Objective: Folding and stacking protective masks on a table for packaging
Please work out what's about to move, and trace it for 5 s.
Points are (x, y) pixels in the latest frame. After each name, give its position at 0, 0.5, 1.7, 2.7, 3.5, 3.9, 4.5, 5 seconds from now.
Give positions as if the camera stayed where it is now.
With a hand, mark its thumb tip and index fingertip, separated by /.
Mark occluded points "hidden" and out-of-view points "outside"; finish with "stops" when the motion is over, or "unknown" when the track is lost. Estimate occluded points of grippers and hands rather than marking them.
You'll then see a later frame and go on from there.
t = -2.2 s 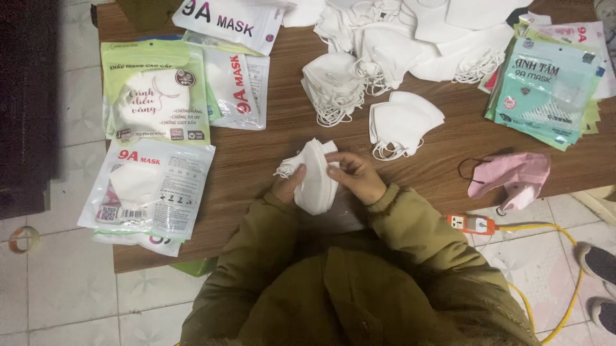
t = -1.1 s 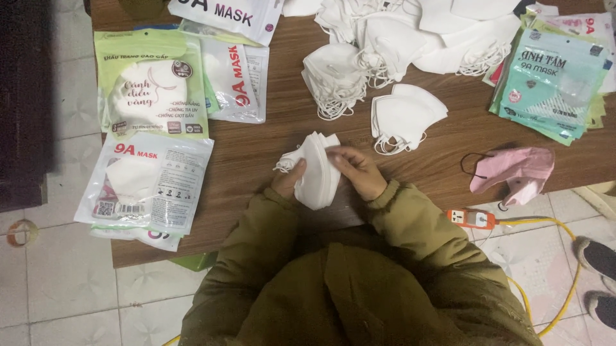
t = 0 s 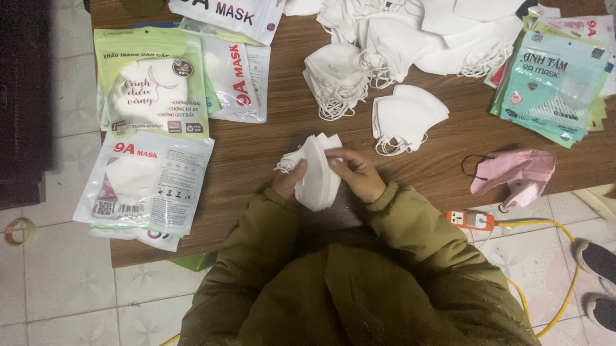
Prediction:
stack of white folded masks: (315, 172) (314, 172) (315, 173) (316, 173) (319, 181) (323, 181) (331, 173) (335, 171)
left hand: (306, 161)/(317, 159) (307, 160)/(316, 158) (304, 160)/(315, 158) (303, 162)/(312, 157) (327, 176)/(320, 160) (320, 200)/(292, 140) (311, 166)/(311, 153) (339, 181)/(327, 160)
right hand: (328, 162)/(321, 152) (327, 165)/(325, 148) (330, 162)/(324, 152) (328, 164)/(324, 142) (327, 175)/(335, 134) (336, 184)/(338, 165) (338, 176)/(345, 159) (343, 171)/(348, 157)

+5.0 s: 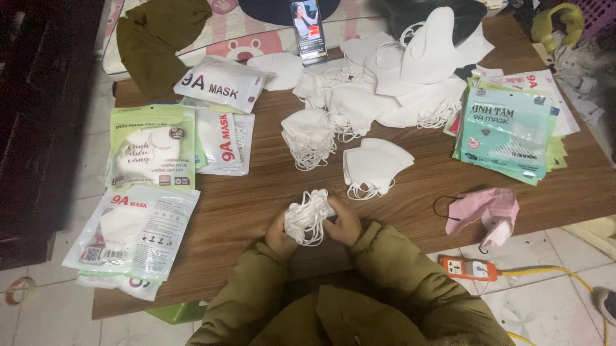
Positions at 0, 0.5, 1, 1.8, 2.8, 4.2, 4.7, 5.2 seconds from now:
stack of white folded masks: (308, 216) (313, 218) (287, 200) (290, 202) (299, 227) (339, 194) (323, 210) (300, 212)
teal Anh Tam mask pouch: (504, 132) (504, 132) (495, 122) (497, 121) (249, 215) (254, 221) (254, 213) (257, 221)
left hand: (311, 226)/(300, 207) (308, 229)/(309, 215) (303, 225)/(303, 208) (288, 219)/(287, 210) (297, 239)/(292, 234) (308, 244)/(285, 214) (290, 224)/(286, 222) (281, 221)/(283, 211)
right hand: (316, 217)/(319, 203) (318, 221)/(321, 203) (458, 150)/(464, 134) (479, 118)/(484, 122) (314, 228)/(302, 219) (345, 201)/(345, 181) (327, 216)/(324, 197) (307, 217)/(305, 203)

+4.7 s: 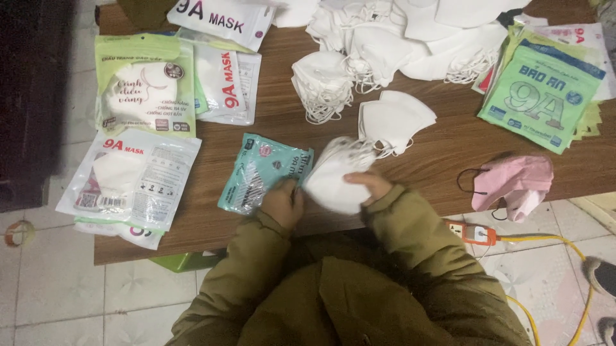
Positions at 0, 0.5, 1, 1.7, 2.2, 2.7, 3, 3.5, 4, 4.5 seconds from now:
stack of white folded masks: (339, 177) (313, 178) (311, 183) (302, 197) (301, 210) (166, 86) (178, 91) hidden hidden hidden
teal Anh Tam mask pouch: (265, 177) (268, 186) (271, 189) (309, 190) (304, 201) (159, 71) (173, 80) (230, 97) (247, 105) (247, 105)
white folded mask: hidden hidden hidden hidden hidden hidden hidden (374, 130) (374, 130) (362, 145)
left hand: (302, 190)/(298, 188) (293, 187)/(295, 177) (279, 184)/(281, 198) (327, 216)/(313, 198) (279, 207)/(278, 193) (140, 69)/(130, 93) (156, 79)/(127, 97) (214, 111)/(175, 108) (284, 158)/(254, 140) (308, 172)/(309, 161)
right hand: (343, 184)/(340, 163) (321, 184)/(319, 169) (314, 190)/(311, 177) (314, 193)/(310, 177) (320, 178)/(318, 157) (354, 164)/(352, 152) (363, 158)/(362, 149) (387, 142)/(388, 135) (374, 138)/(391, 114) (369, 143)/(372, 134)

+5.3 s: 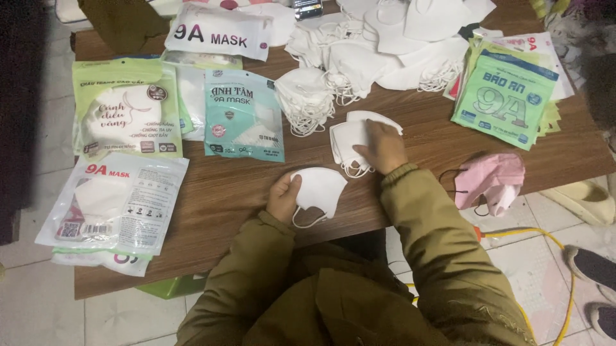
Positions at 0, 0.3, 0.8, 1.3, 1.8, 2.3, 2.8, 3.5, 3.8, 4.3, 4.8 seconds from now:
white folded mask: (356, 139) (357, 140) (344, 173) (321, 189) (323, 192) (324, 193) (325, 194) hidden hidden hidden hidden
white folded mask: hidden hidden hidden (354, 141) (354, 141) (354, 141) (355, 144) (323, 193) stops
right hand: (354, 148)/(366, 121) (356, 149)/(366, 126) (344, 158)/(349, 149) (324, 179)/(329, 172) (346, 146)/(355, 132) (349, 150)/(360, 119) (356, 146)/(360, 133) (324, 179)/(323, 173) (321, 180)/(323, 173) (359, 152)/(368, 124) (360, 150)/(367, 128)

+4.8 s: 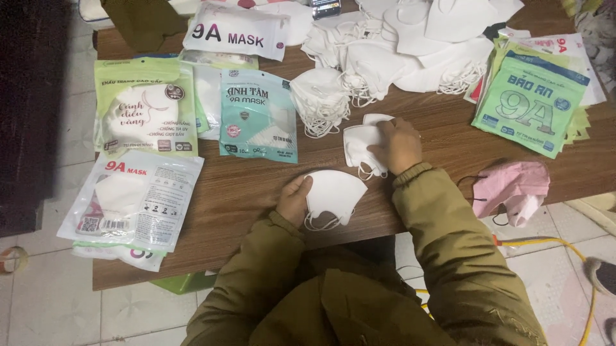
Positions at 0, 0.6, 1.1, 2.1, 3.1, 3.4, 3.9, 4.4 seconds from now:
white folded mask: (335, 193) (323, 197) hidden hidden hidden hidden hidden hidden
white folded mask: (368, 146) (351, 173) (332, 192) (334, 190) hidden hidden hidden hidden
white folded mask: hidden hidden (366, 140) (367, 141) (334, 192) (334, 192) (332, 190) hidden
white folded mask: hidden hidden (390, 131) (390, 131) (390, 131) (385, 138) (379, 145) (334, 194)
right hand: (371, 150)/(379, 127) (360, 157)/(360, 151) (336, 178)/(338, 169) (376, 137)/(380, 127) (385, 139)/(398, 115) (385, 145)/(400, 117) (392, 133)/(397, 126) (338, 181)/(338, 174)

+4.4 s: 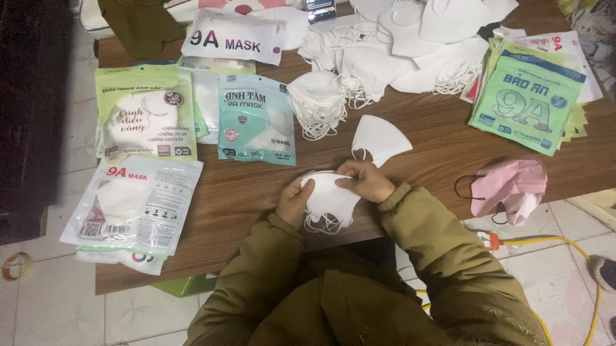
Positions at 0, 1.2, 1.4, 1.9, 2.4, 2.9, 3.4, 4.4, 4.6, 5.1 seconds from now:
white folded mask: (380, 138) (333, 189) (326, 196) (334, 199) (331, 203) (328, 205) (329, 206) (327, 200) (327, 200) (319, 201)
small bunch of white masks: hidden hidden hidden (362, 72) (357, 73) (357, 76) (366, 134) (365, 125) stops
white folded mask: hidden hidden hidden hidden hidden hidden hidden (363, 138) (365, 140) (351, 173)
left hand: (309, 180)/(314, 175) (300, 177)/(311, 175) (310, 181)/(314, 178) (311, 185)/(316, 182) (310, 188)/(317, 183) (307, 190)/(313, 184) (306, 192)/(311, 185) (305, 187)/(310, 181) (305, 187)/(309, 181) (303, 183)/(308, 178)
right hand: (337, 184)/(337, 176) (341, 184)/(343, 173) (331, 195)/(332, 181) (364, 98)/(363, 71) (343, 94)/(355, 63) (372, 93)/(372, 56) (358, 128)/(361, 102) (370, 139)/(372, 113) (375, 127)/(375, 117) (351, 157)/(349, 146)

